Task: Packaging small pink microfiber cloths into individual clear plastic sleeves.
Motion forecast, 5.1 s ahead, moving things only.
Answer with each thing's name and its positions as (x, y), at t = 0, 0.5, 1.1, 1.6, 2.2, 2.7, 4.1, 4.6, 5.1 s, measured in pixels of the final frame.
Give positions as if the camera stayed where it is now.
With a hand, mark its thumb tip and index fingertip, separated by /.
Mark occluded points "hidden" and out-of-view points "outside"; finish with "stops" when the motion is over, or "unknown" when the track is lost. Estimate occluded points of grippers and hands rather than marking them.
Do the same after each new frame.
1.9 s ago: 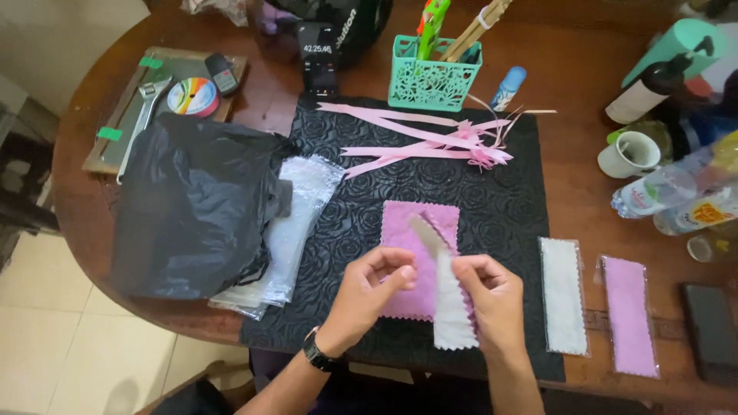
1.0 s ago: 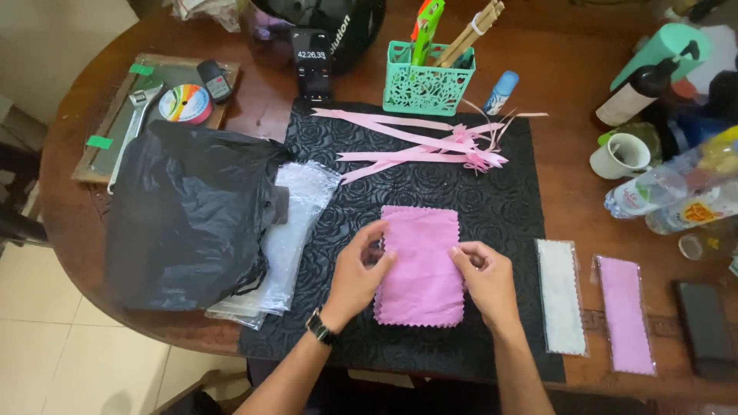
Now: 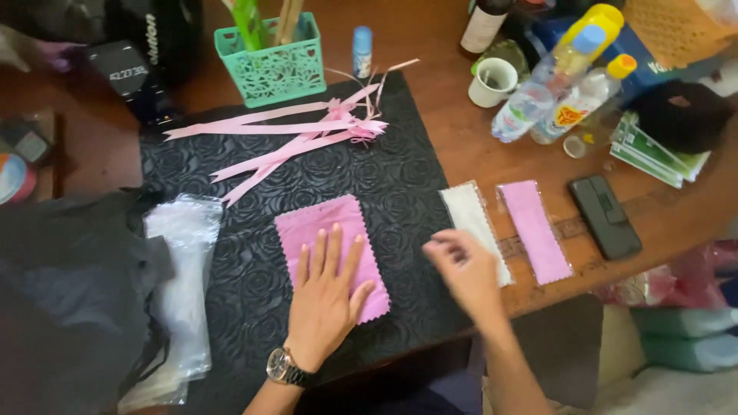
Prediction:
pink and grey microfiber cloth: (473, 228) (472, 231) (449, 273) (334, 356) (328, 385) (330, 380) (315, 336) (405, 267) (230, 319)
clear plastic sleeve: (473, 228) (472, 231) (448, 270) (333, 352) (326, 383) (333, 376) (276, 378) (224, 385) (164, 363)
left hand: (373, 283)/(361, 236) (352, 275)/(342, 246) (370, 303)/(351, 257) (340, 321)/(326, 330) (347, 357)/(325, 363) (349, 377)/(331, 372) (276, 383)/(279, 375) (203, 360)/(220, 351) (123, 372)/(135, 352)
right hand: (425, 249)/(430, 242) (465, 240)/(470, 236) (470, 283)/(472, 282) (363, 327)/(373, 275) (370, 289)/(370, 261) (367, 332)/(353, 333) (336, 321)/(330, 312) (398, 231)/(378, 228) (167, 317)/(173, 300)

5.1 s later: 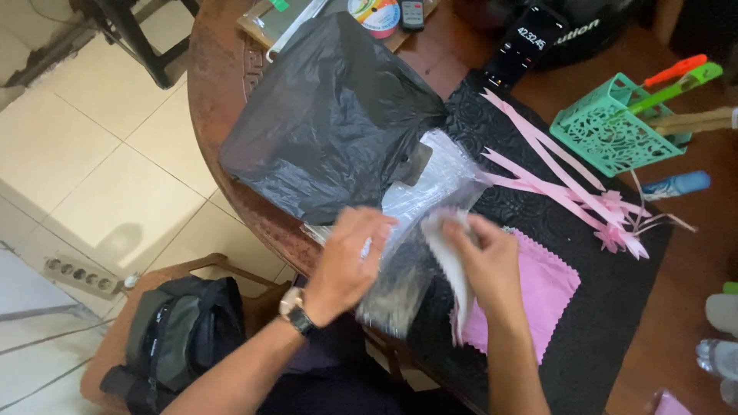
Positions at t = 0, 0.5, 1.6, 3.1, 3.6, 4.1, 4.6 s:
stack of pink and grey cloths: (525, 295) (525, 295) (525, 295) (525, 295) (536, 311) (548, 322) (559, 324)
pink and grey microfiber cloth: (453, 271) (440, 218) (589, 318) (592, 335) (602, 333) stops
clear plastic sleeve: (413, 256) (380, 217) hidden hidden hidden hidden hidden
left hand: (387, 232)/(402, 228) (335, 191)/(343, 176) (520, 301)/(514, 299) (522, 283)/(516, 261) (545, 272)/(550, 251) (545, 271)/(539, 244) (494, 314)/(494, 278)
right hand: (436, 228)/(440, 219) (440, 182)/(443, 178) (550, 257)/(538, 253) (552, 315)/(551, 315) (578, 303)/(572, 302) (584, 295)/(588, 293) (557, 350)/(567, 343)

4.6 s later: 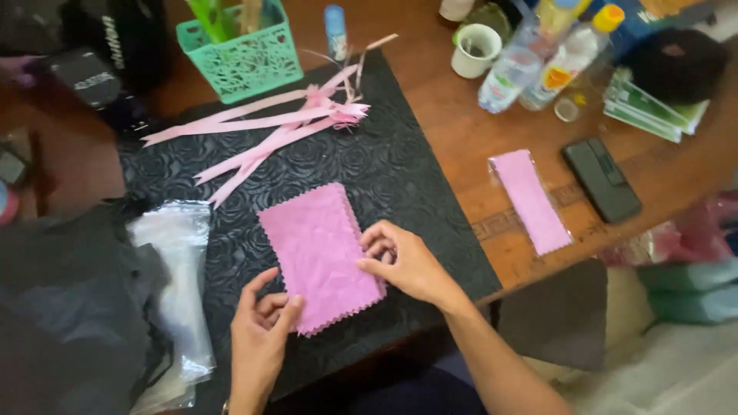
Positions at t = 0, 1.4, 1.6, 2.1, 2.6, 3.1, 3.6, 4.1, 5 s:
pink and grey microfiber cloth: (530, 202) (355, 315) (268, 374) (283, 400) (299, 389) (303, 373) (312, 313) (268, 376) (168, 298)
clear plastic sleeve: (530, 202) (356, 307) (276, 358) (297, 380) (312, 379) (315, 364) (293, 357) (200, 379) (135, 371)
black plastic bag: (72, 317) (72, 317) (72, 317) (72, 317) (72, 317) (72, 317) (72, 317) (72, 317) (39, 327)
left hand: (298, 299)/(278, 272) (320, 304)/(311, 285) (285, 319)/(266, 355) (322, 368)/(293, 386) (326, 382)/(314, 379) (321, 377)/(315, 367) (293, 369)/(285, 382) (193, 376)/(206, 370) (98, 394)/(81, 386)
right hand: (360, 264)/(364, 248) (396, 293)/(393, 287) (355, 311)/(350, 295) (330, 295)/(330, 294) (341, 359)/(329, 359) (334, 365)/(329, 361) (355, 266)/(353, 250) (238, 343)/(258, 344) (155, 269)/(166, 261)

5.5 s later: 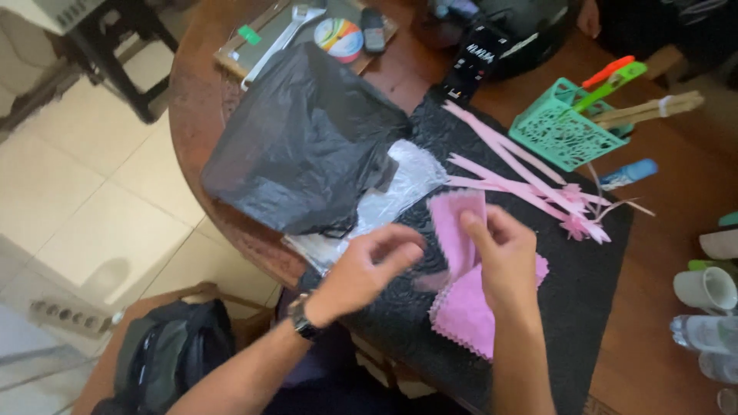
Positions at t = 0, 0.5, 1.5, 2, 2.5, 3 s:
stack of pink and grey cloths: (480, 304) (480, 304) (480, 304) (491, 299) (492, 297) (664, 277)
pink and grey microfiber cloth: (454, 236) (500, 292) (504, 298) (500, 296) (502, 295) (682, 282)
left hand: (419, 249)/(420, 238) (519, 305)/(507, 303) (495, 279)/(486, 244) (489, 285)/(469, 257) (482, 281)/(463, 253) (468, 280)/(462, 257)
right hand: (461, 215)/(458, 213) (513, 308)/(506, 294) (539, 300)/(545, 299) (517, 289)/(525, 293) (528, 295)/(549, 284) (712, 292)/(704, 276)

